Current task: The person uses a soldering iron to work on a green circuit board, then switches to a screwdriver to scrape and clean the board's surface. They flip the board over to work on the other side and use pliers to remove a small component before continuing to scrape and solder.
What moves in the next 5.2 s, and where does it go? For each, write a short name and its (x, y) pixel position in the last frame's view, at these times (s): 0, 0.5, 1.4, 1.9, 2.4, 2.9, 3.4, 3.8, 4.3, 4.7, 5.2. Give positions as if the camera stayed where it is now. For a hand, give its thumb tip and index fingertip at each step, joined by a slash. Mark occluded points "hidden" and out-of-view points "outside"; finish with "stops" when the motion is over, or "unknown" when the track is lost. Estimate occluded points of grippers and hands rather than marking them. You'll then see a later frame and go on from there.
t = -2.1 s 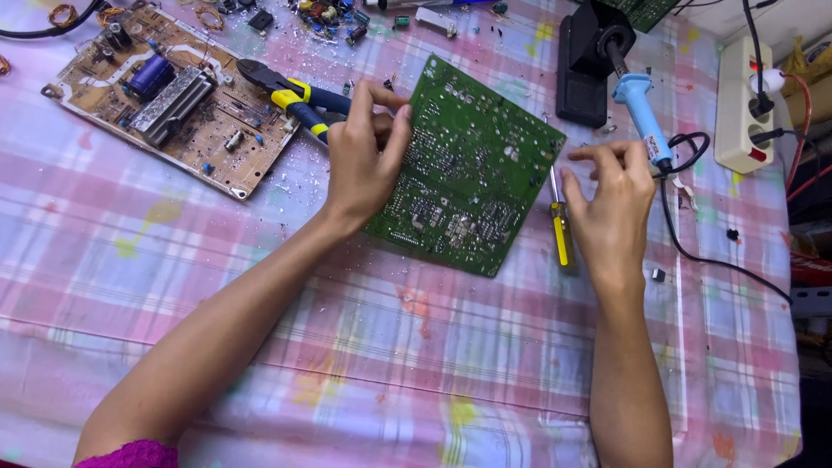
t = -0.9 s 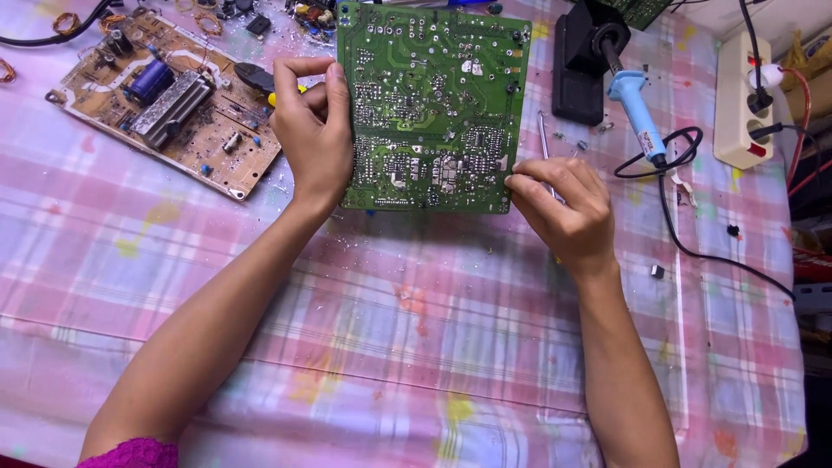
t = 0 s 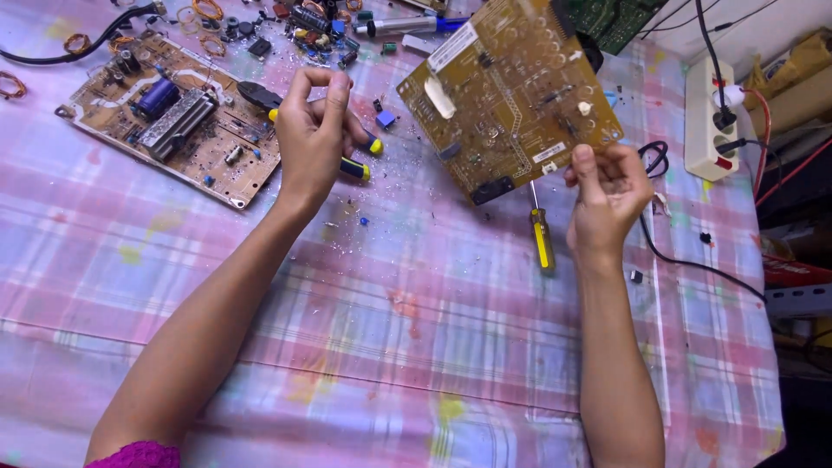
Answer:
green circuit board with brown reverse: (510, 94) (497, 104) (497, 102) (501, 105) (500, 106) (493, 103) (445, 138) (449, 146) (453, 150) (451, 146) (446, 148)
left hand: (345, 77)/(347, 91) (368, 90)/(368, 92) (365, 99)/(362, 82) (357, 102)/(342, 60) (392, 109)/(378, 124) (381, 121)/(379, 105) (302, 79)/(318, 67) (296, 140)/(343, 115) (332, 185)/(352, 147) (363, 192)/(371, 106) (355, 145)/(354, 82)
right hand: (578, 146)/(589, 158) (569, 150)/(583, 160) (570, 152)/(585, 172) (578, 147)/(591, 160) (575, 147)/(590, 163) (563, 155)/(579, 173) (504, 184)/(509, 187) (507, 204)/(507, 196) (522, 198)/(510, 187) (498, 203)/(526, 150) (508, 186)/(508, 171)

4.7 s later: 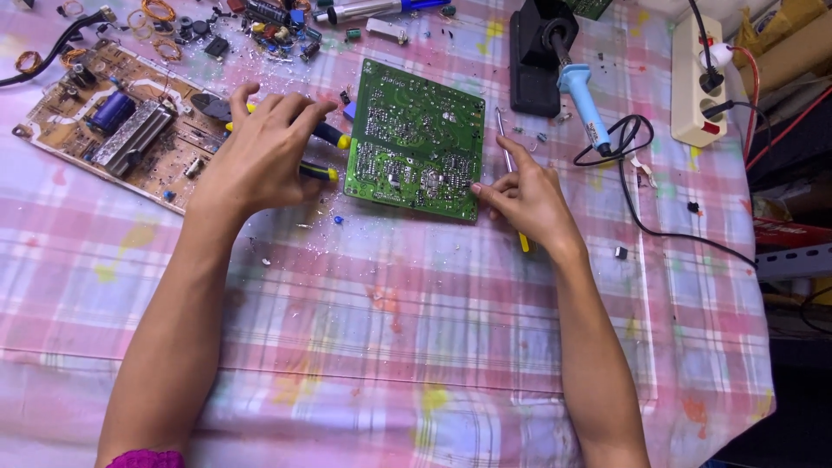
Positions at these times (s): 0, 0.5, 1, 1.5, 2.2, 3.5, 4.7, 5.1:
green circuit board with brown reverse: (416, 139) (413, 139) (422, 113) (514, 70) (420, 142) (405, 177) stops
yellow and navy cutting pliers: (269, 134) (269, 120) (238, 114) (393, 125) (198, 105) (387, 139) (241, 95) (258, 103)
yellow-handled screwdriver: (510, 174) (510, 174) (510, 174) (510, 174) (510, 174) (510, 174) (505, 184) (509, 138)
left hand: (334, 191)/(333, 102) (319, 144)/(308, 81) (270, 107)/(207, 96) (413, 115)/(372, 95) (186, 93)/(84, 84) (406, 137)/(374, 106) (184, 29)/(166, 33) (231, 56)/(205, 47)
right hand: (472, 192)/(499, 134) (481, 173)/(483, 157) (504, 145)/(499, 136) (588, 126)/(572, 142) (503, 165)/(499, 155) (502, 184)/(489, 167) (513, 204)/(499, 192) (514, 153)/(519, 131)

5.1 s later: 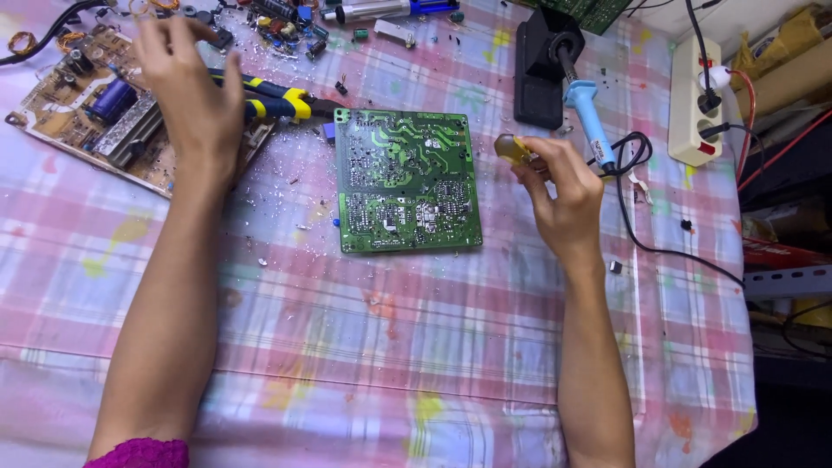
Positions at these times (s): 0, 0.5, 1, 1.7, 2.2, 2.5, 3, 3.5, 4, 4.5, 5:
yellow-handled screwdriver: (524, 153) (484, 201) (320, 74) (275, 88) (301, 116) (302, 113) (300, 110) (296, 114) (293, 116) (272, 127) (298, 184)
light blue soldering iron: (585, 105) (585, 105) (585, 105) (603, 140) (545, 153) (538, 152) (537, 152) (535, 146) (492, 66) (490, 79) (498, 97)
left hand: (235, 48)/(208, 38) (477, 223)/(502, 179) (299, 55)/(285, 33) (247, 78)/(237, 64) (291, 114)/(279, 103) (288, 109)/(278, 96) (285, 106)/(275, 95) (285, 109)/(273, 96) (286, 105)/(272, 93) (304, 132)/(291, 128) (361, 241)/(370, 237)
right hand: (517, 163)/(524, 142) (460, 188)/(474, 179) (574, 140)/(577, 141) (632, 133)/(627, 141) (565, 140)/(566, 146) (554, 138)/(549, 145) (553, 137)/(550, 142) (550, 130)/(549, 137) (485, 46)/(488, 61) (483, 62)/(483, 66) (491, 82)/(496, 82)

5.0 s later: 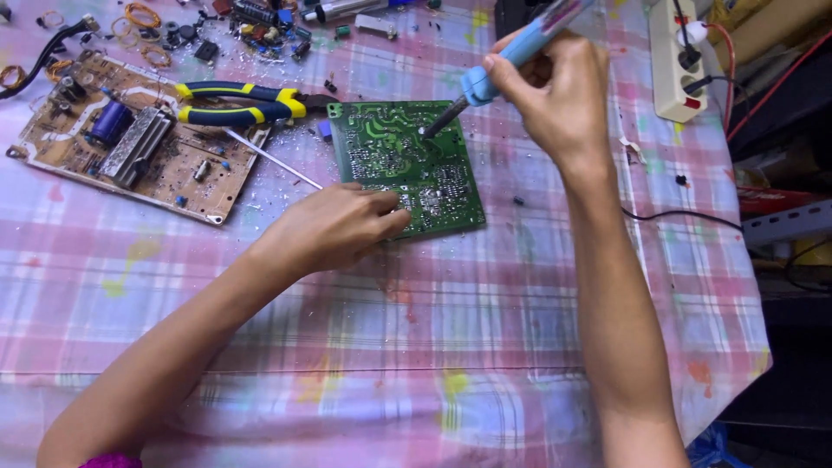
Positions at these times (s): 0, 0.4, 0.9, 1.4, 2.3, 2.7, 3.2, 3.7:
green circuit board with brown reverse: (407, 168) (409, 168) (428, 133) (423, 93) (417, 156) (408, 163) stops
yellow-handled screwdriver: (309, 182) (306, 195) (274, 116) (249, 51) (275, 172) (280, 196) (349, 184) (341, 141)
light blue soldering iron: (494, 72) (508, 86) (596, 125) (597, 133) (547, 137) (545, 137) (536, 133) (533, 110)
left hand: (375, 232)/(383, 226) (367, 232)/(381, 235) (363, 156)/(378, 158) (338, 74)/(351, 78) (360, 207)/(371, 208) (348, 227)/(362, 229) (390, 196)/(361, 162) (365, 132)/(337, 129)
right hand: (487, 57)/(491, 57) (507, 70)/(514, 67) (622, 124)/(617, 121) (622, 133)/(614, 130) (570, 134)/(562, 126) (572, 131)/(562, 124) (560, 127)/(554, 119) (553, 96)/(549, 96)

